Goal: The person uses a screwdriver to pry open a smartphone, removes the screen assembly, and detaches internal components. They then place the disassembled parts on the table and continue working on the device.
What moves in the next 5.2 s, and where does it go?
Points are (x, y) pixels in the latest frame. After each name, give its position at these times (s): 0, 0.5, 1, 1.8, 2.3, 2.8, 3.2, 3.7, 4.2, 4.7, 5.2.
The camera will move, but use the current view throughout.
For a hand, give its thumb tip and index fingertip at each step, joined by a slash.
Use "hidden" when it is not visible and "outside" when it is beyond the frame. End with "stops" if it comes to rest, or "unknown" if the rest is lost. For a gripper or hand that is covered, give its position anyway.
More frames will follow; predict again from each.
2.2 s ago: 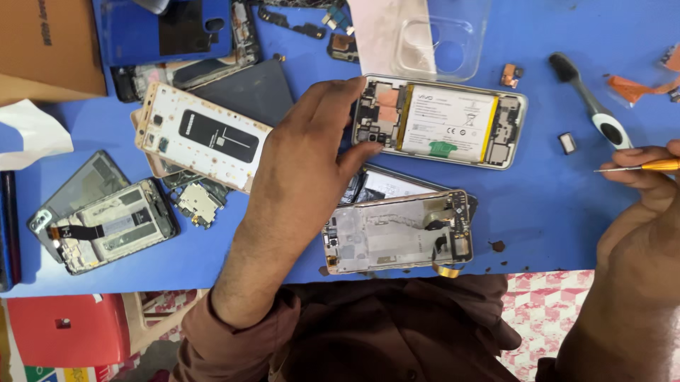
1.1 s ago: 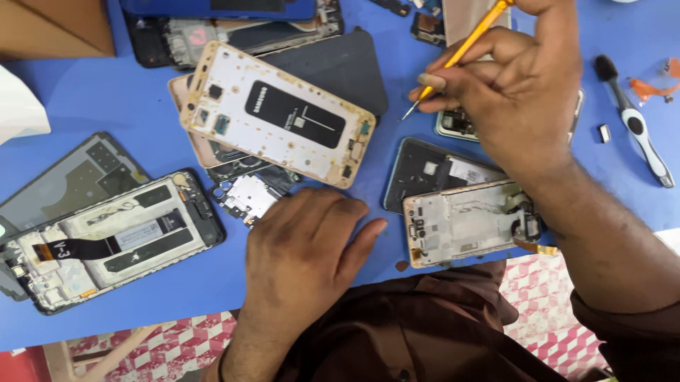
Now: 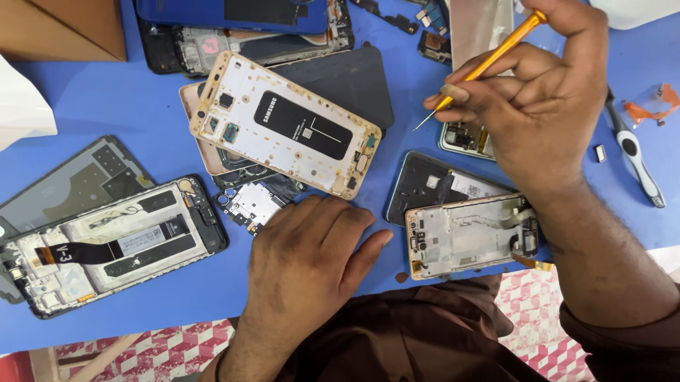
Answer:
orange precision screwdriver: (480, 70) outside outside outside outside outside outside outside outside (676, 227) outside
gold phone frame with screen and flex cables: (472, 236) (472, 236) (472, 231) (487, 238) (492, 239) (493, 239) (494, 238) (500, 237) (500, 236) (497, 237) (494, 236)
left hand: (388, 237)/(363, 225) (390, 231)/(380, 227) (601, 286)/(632, 231) (555, 242)/(561, 224) (548, 233)/(556, 215) (540, 230)/(549, 214) (539, 225)/(546, 210) (542, 228)/(550, 212) (550, 238)/(553, 221) (546, 246)/(550, 228) (543, 247)/(544, 230)
right hand: (472, 75)/(533, 7) outside outside (662, 209)/outside (667, 201)/outside (665, 199)/outside (643, 214)/(664, 213) (624, 220)/outside (645, 224)/outside (648, 219)/outside (636, 224)/outside

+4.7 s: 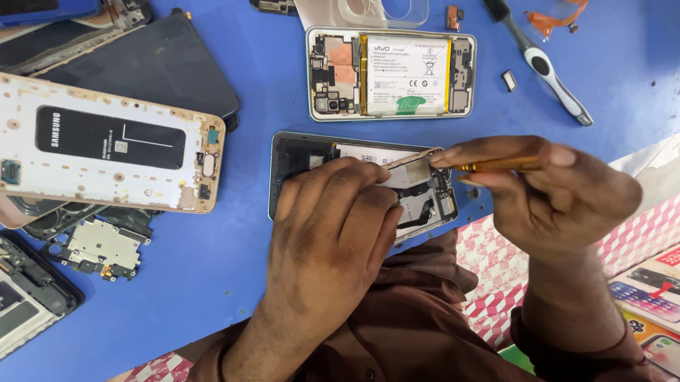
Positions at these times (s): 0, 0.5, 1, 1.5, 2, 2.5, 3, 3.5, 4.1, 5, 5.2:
orange precision screwdriver: (497, 166) (496, 159) (488, 165) (499, 156) (500, 171) (491, 169) (486, 162) (492, 155) (475, 170) (492, 165) (512, 156)
right hand: (484, 160)/(561, 108) (466, 170)/(538, 116) (474, 177)/(541, 130) (482, 163)/(549, 105) (490, 172)/(551, 131) (460, 177)/(510, 122) (461, 183)/(514, 130) (469, 162)/(526, 109) (462, 180)/(497, 132) (467, 176)/(525, 127) (473, 157)/(552, 111)

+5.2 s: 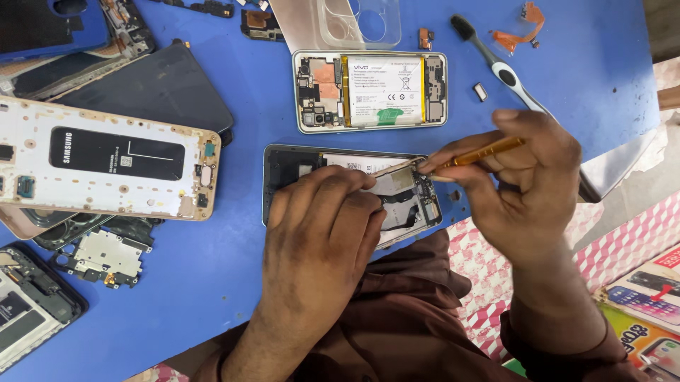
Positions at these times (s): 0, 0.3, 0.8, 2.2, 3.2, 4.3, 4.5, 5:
orange precision screwdriver: (475, 156) (465, 168) (465, 171) (446, 180) (435, 177) hidden hidden hidden
gold phone frame with screen and flex cables: (374, 209) (377, 211) (383, 216) (370, 216) (362, 216) (367, 216) stops
right hand: (444, 160)/(500, 113) (455, 172)/(491, 136) (463, 174)/(486, 141) (498, 192)/(470, 166) (495, 191)/(483, 176) (502, 200)/(465, 180) (489, 200)/(457, 182) (492, 191)/(461, 175)

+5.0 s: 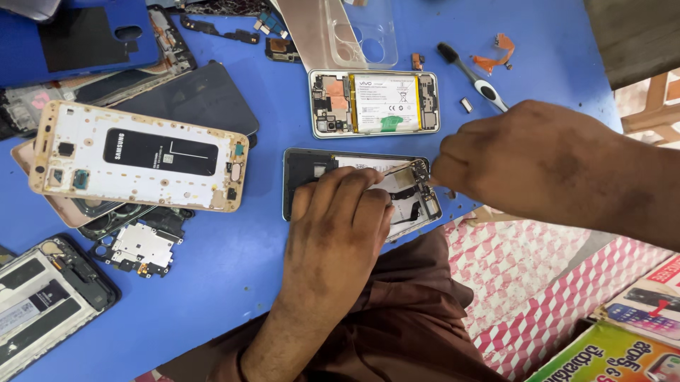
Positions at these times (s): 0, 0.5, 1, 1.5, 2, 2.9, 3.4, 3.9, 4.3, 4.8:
orange precision screwdriver: hidden hidden hidden hidden hidden hidden hidden hidden (530, 127) (571, 147)
gold phone frame with screen and flex cables: (380, 206) (395, 204) (396, 208) (393, 206) (385, 209) (386, 203) (385, 203) (386, 205) (395, 202) (392, 189)
left hand: (390, 214)/(381, 199) (394, 216)/(386, 202) (397, 216)/(388, 203) (396, 215)/(387, 199) (393, 212)/(383, 198) (391, 208)/(381, 197) (390, 209)/(381, 195) (392, 210)/(382, 197) (393, 211)/(387, 202) (376, 184)/(359, 189)
right hand: (483, 182)/(455, 170) (466, 175)/(452, 166) (475, 183)/(458, 163) (487, 184)/(478, 170) (473, 172)/(463, 163) (485, 169)/(471, 161) (479, 175)/(487, 171) (482, 173)/(483, 169) (539, 142)/(524, 118) (615, 203)/(578, 145)

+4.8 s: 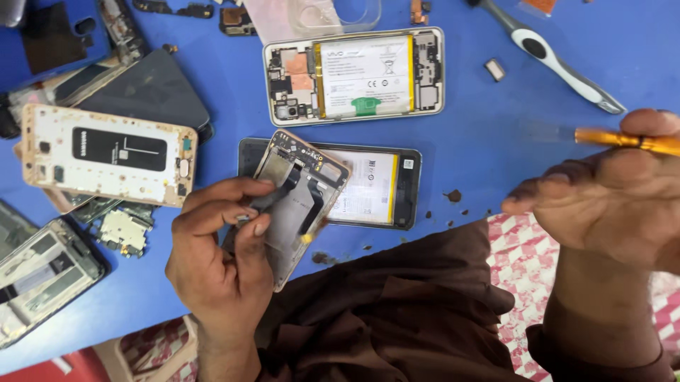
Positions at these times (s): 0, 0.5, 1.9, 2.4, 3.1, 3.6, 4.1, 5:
orange precision screwdriver: (627, 140) (478, 187) (476, 204) (510, 228) (514, 211) (414, 226) (489, 219) (491, 218)
gold phone frame with screen and flex cables: (289, 210) (263, 229) (274, 261) (239, 295) (320, 260) (316, 251) (367, 233) (384, 261)
left hand: (262, 207)/(239, 213) (302, 271)/(215, 212) (270, 319)/(218, 241) outside/(274, 270) (322, 314)/(278, 242) (316, 302)/(287, 239) (284, 309)/(232, 229) (265, 281)/(237, 188)
right hand: outside/(631, 139) (404, 261)/(422, 183) (372, 234)/(409, 210) (473, 241)/(470, 228) (466, 212)/(467, 209) (363, 309)/(369, 219) (410, 273)/(438, 214) (436, 284)/(446, 223)

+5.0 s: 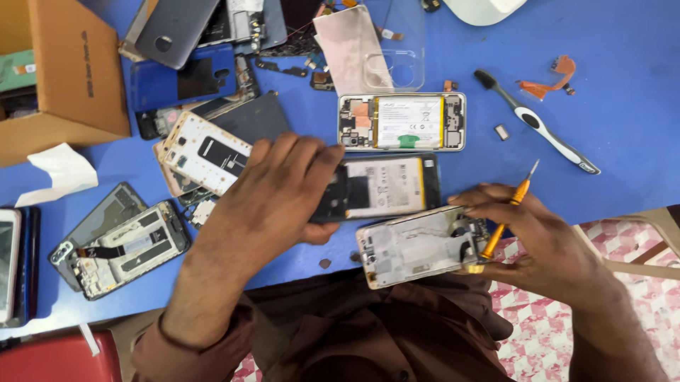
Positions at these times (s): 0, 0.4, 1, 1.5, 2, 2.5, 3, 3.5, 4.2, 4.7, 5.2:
orange precision screwdriver: (511, 209) (488, 192) (487, 177) (523, 173) (499, 167) (507, 141) (416, 84) (413, 101) (418, 112) (428, 116) (443, 92)
gold phone frame with screen and flex cables: (421, 246) (408, 228) (387, 204) (383, 194) stops
dark blue phone with exposed battery: (374, 188) (336, 182) (359, 154) (361, 143) (363, 139) (364, 136) (349, 132) (346, 146) (350, 154) (352, 153) (363, 126)
left hand: (329, 235)/(332, 153) (293, 237)/(284, 150) (323, 202)/(297, 137) (329, 189)/(302, 126) (330, 189)/(302, 110) (328, 167)/(311, 138) (300, 151)/(291, 134) (286, 143)/(280, 158) (296, 171)/(295, 142) (292, 170)/(279, 129) (289, 157)/(281, 126)
right hand: (464, 272)/(475, 208) (450, 254)/(456, 197) (427, 226)/(454, 161) (464, 177)/(479, 164) (461, 175)/(450, 156) (418, 169)/(451, 121) (354, 126)/(376, 107) (357, 167)/(380, 119) (355, 164)/(375, 132) (361, 166)/(393, 130) (385, 146)/(429, 116)

